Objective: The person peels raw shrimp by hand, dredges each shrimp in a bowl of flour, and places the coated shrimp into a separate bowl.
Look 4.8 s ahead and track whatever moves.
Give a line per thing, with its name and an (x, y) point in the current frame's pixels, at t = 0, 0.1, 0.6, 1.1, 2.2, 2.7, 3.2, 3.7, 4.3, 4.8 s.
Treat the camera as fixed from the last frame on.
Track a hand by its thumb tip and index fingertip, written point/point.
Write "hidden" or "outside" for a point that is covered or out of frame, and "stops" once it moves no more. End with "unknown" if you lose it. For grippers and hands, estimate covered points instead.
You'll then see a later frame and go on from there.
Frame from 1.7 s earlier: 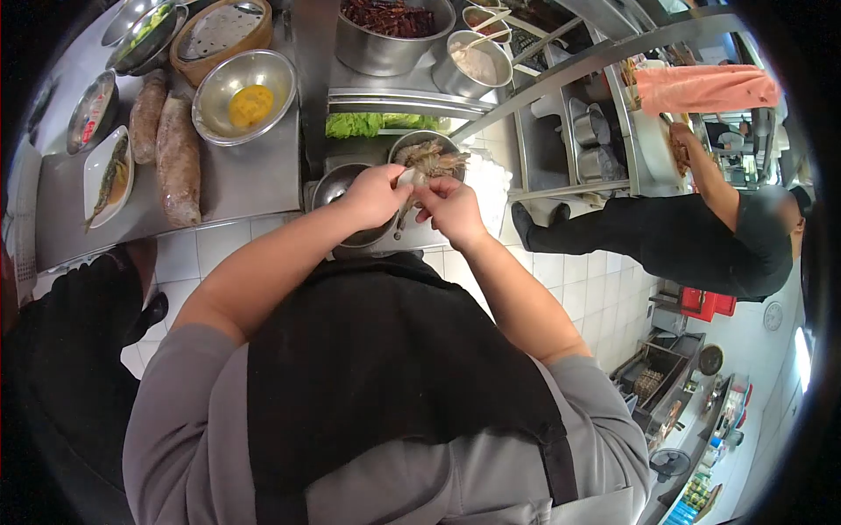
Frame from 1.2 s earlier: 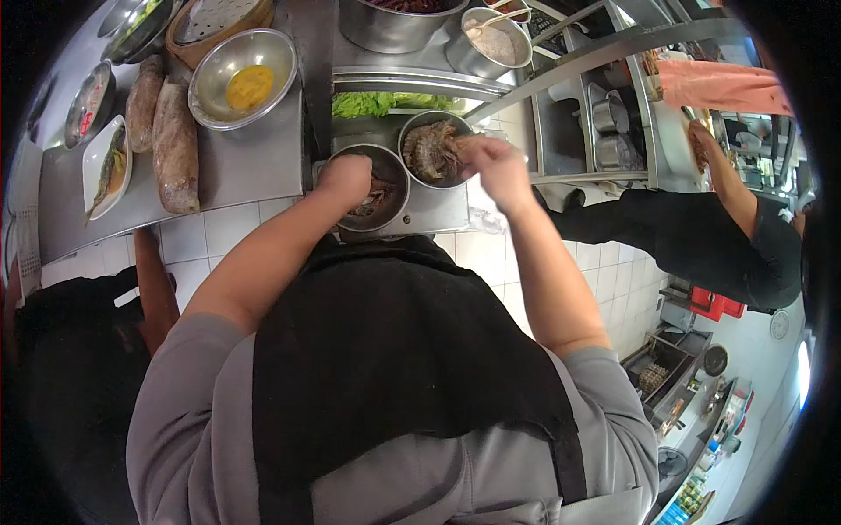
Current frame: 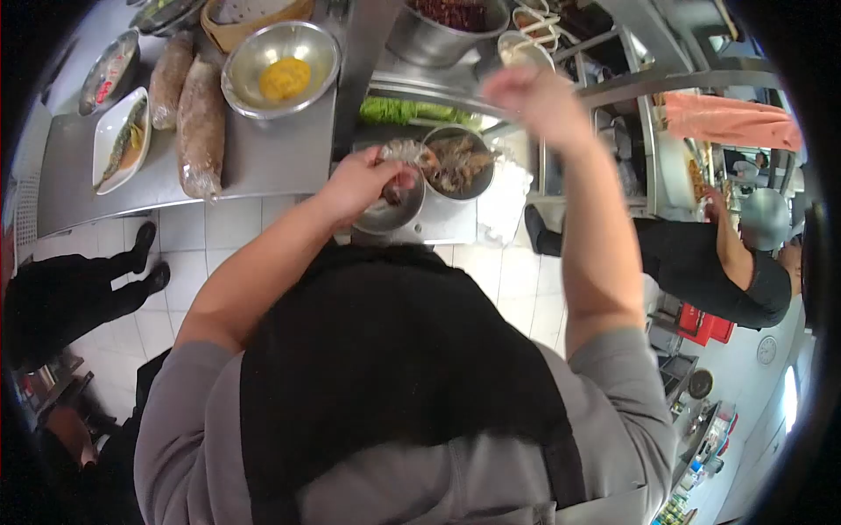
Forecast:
raw shrimp: (405, 157) (410, 153) (421, 153) (422, 172) (425, 144) (419, 153) (414, 152) (419, 145) (407, 141) (394, 164)
left hand: (402, 166)/(408, 165) (409, 163)/(417, 162) (415, 172)/(430, 166) (414, 183)/(414, 164) (428, 173)/(423, 137) (412, 168)/(416, 141) (412, 168)/(427, 139) (419, 152)/(432, 133) (405, 146)/(412, 133) (389, 162)/(399, 152)
right hand: (496, 95)/(488, 92) (454, 140)/(450, 135) (452, 146)/(452, 140) (439, 167)/(438, 165) (439, 157)/(442, 152) (438, 171)/(437, 152) (438, 193)/(428, 157) (437, 192)/(427, 161) (509, 114)/(507, 107) (518, 69)/(520, 71)

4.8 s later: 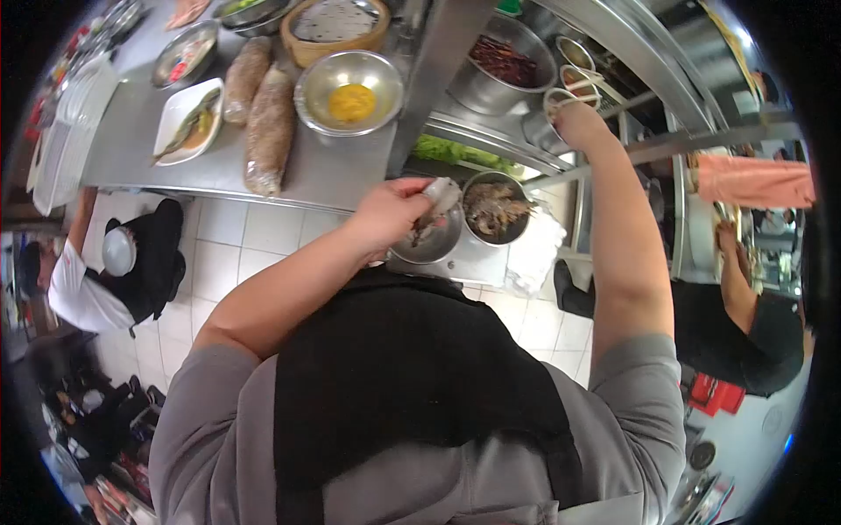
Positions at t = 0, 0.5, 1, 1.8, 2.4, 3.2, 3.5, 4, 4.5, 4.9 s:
raw shrimp: (439, 199) (451, 194) (470, 195) (502, 194) stops
left hand: (435, 196)/(445, 189) (449, 199)/(460, 187) (468, 201)/(478, 188) (454, 202)/(457, 190) (405, 244)/(399, 239) (303, 283)/(294, 279) (355, 324)/(348, 315) (443, 363)/(434, 354) (551, 315)/(542, 309) (547, 313)/(534, 313)
right hand: (561, 125)/(563, 126) (513, 162)/(509, 157) (472, 250)/(473, 240) (508, 284)/(508, 284) (510, 312)/(512, 302) (486, 461)/(485, 464) (421, 496)/(433, 489) (426, 504)/(424, 504) (517, 481)/(514, 482) (627, 359)/(625, 359)

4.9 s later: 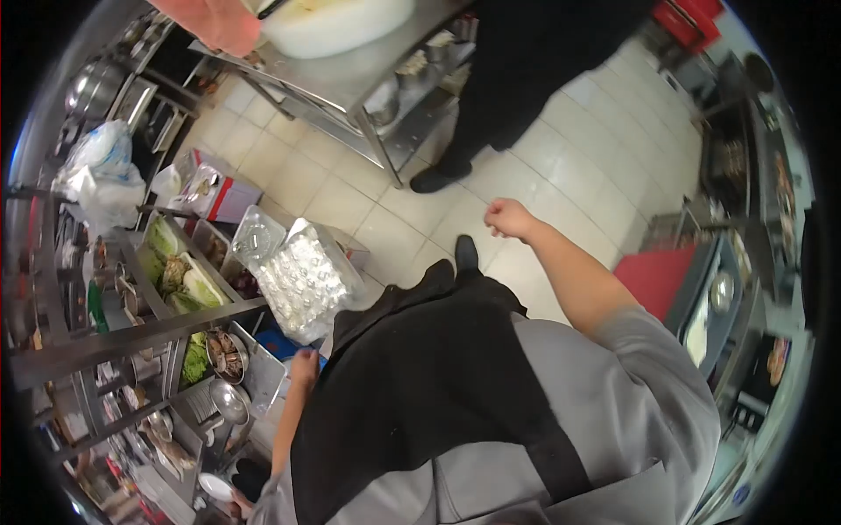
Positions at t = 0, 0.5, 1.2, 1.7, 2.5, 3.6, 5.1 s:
small steel bowl: (229, 400) (229, 400) (229, 400) (229, 400) (229, 400) (229, 400) (240, 462)
steel bowl of flour: hidden hidden (402, 100) (494, 160) (552, 328) (328, 399) (233, 410)
left hand: (316, 350)/(316, 358) (399, 416)/(401, 418) (383, 397)/(383, 403) (315, 315)/(309, 320) (351, 429)/(346, 435) (241, 416)/(248, 413) (246, 470)/(251, 468)
right hand: (486, 219)/(488, 221) (387, 98)/(392, 105) (424, 95)/(422, 97) (529, 190)/(525, 191) (578, 351)/(572, 344) (375, 411)/(377, 407) (212, 375)/(229, 371)

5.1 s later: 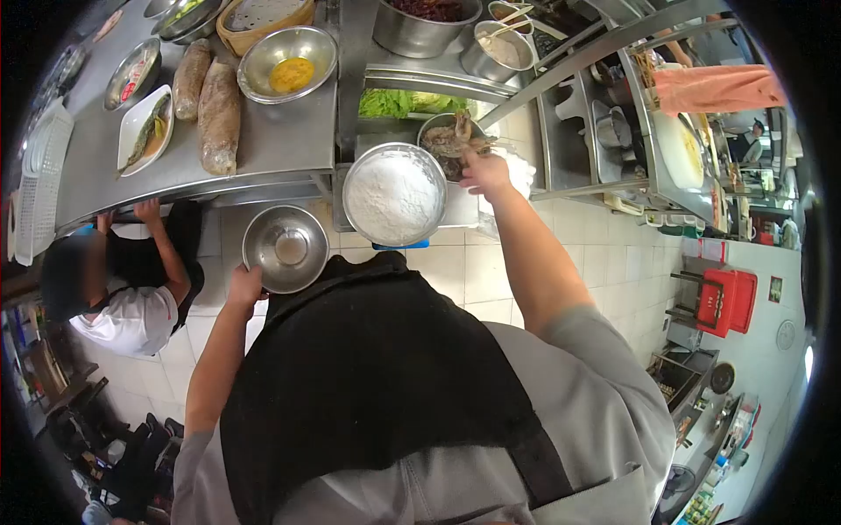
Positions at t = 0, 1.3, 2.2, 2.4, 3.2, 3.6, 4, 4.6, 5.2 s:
small steel bowl: (285, 248) (315, 240) (320, 246) (322, 247) (324, 250) (325, 250) (327, 253) (321, 248) (299, 236)
raw shrimp: (461, 136) (382, 195) (375, 196) (379, 197) (386, 196) (385, 200) (392, 199) (377, 208) (409, 204)
left hand: (260, 265)/(263, 267) (288, 239)/(286, 237) (293, 246)/(292, 245) (294, 246)/(292, 245) (298, 248)/(297, 248) (298, 247)/(298, 247) (301, 250)/(300, 249) (293, 247)/(293, 247) (274, 236)/(282, 236)
right hand: (460, 149)/(466, 168) (395, 232)/(404, 177) (368, 217)/(374, 189) (370, 212)/(380, 189) (393, 213)/(392, 197) (388, 225)/(395, 211) (401, 213)/(403, 208) (374, 217)/(381, 208) (404, 214)/(411, 193)

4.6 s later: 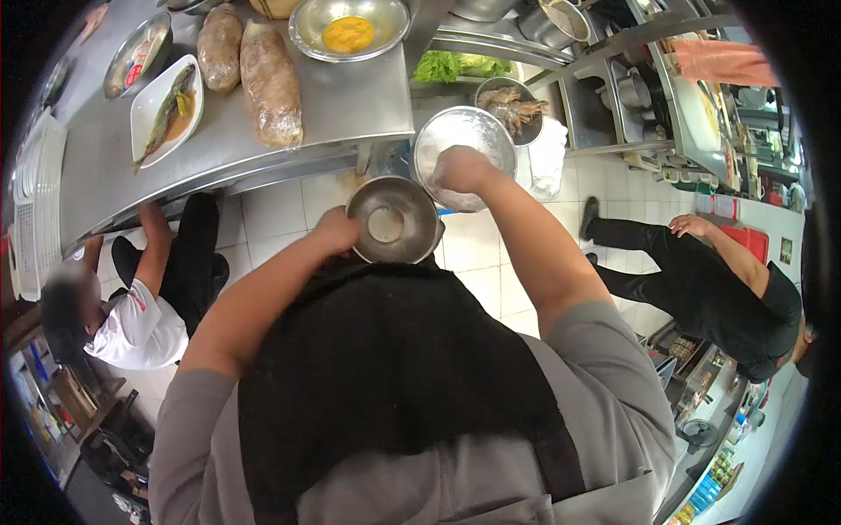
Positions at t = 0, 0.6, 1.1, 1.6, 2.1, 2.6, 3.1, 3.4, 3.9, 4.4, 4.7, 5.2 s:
small steel bowl: (392, 220) (377, 208) (373, 200) (366, 196) (372, 193) (374, 206) (378, 207) stops
raw shrimp: (440, 175) (486, 172) (372, 202) (369, 194) (376, 189) (377, 207) (381, 208) stops
raw shrimp: hidden hidden hidden (501, 104) (526, 102) (450, 160) (441, 161) (443, 160) (442, 172) (447, 154) (433, 168) (449, 177)
left hand: (356, 222)/(352, 222) (343, 213)/(348, 211) (341, 214)/(352, 215) (331, 212)/(339, 213) (338, 206)/(345, 207) (338, 216)/(345, 220) (343, 218)/(349, 221) stops
right hand: (445, 184)/(448, 174) (496, 180)/(498, 159) (405, 227)/(399, 210) (508, 115)/(501, 98) (539, 105)/(538, 83) (473, 193)/(479, 178) (449, 184)/(447, 159) (448, 176)/(445, 164) (440, 184)/(443, 183) (453, 167)/(456, 152) (435, 174)/(433, 165) (444, 174)/(440, 165)

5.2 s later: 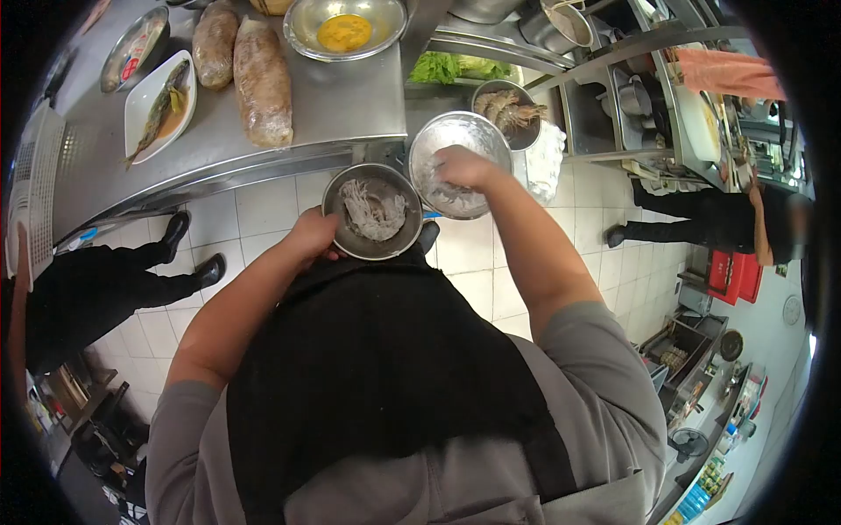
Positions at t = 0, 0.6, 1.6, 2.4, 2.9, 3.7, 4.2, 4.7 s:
raw shrimp: (443, 180) (443, 171) (439, 173) (417, 183) (384, 221) (378, 210) stops
raw shrimp: hidden hidden hidden hidden hidden (517, 113) (448, 157) (446, 147)
right hand: (437, 178)/(434, 168) (446, 176)/(443, 158) (439, 186)/(439, 174) (433, 200)/(435, 179) (429, 188)/(429, 171) (542, 111)/(532, 102) (467, 149)/(462, 139) (452, 182)/(444, 167)

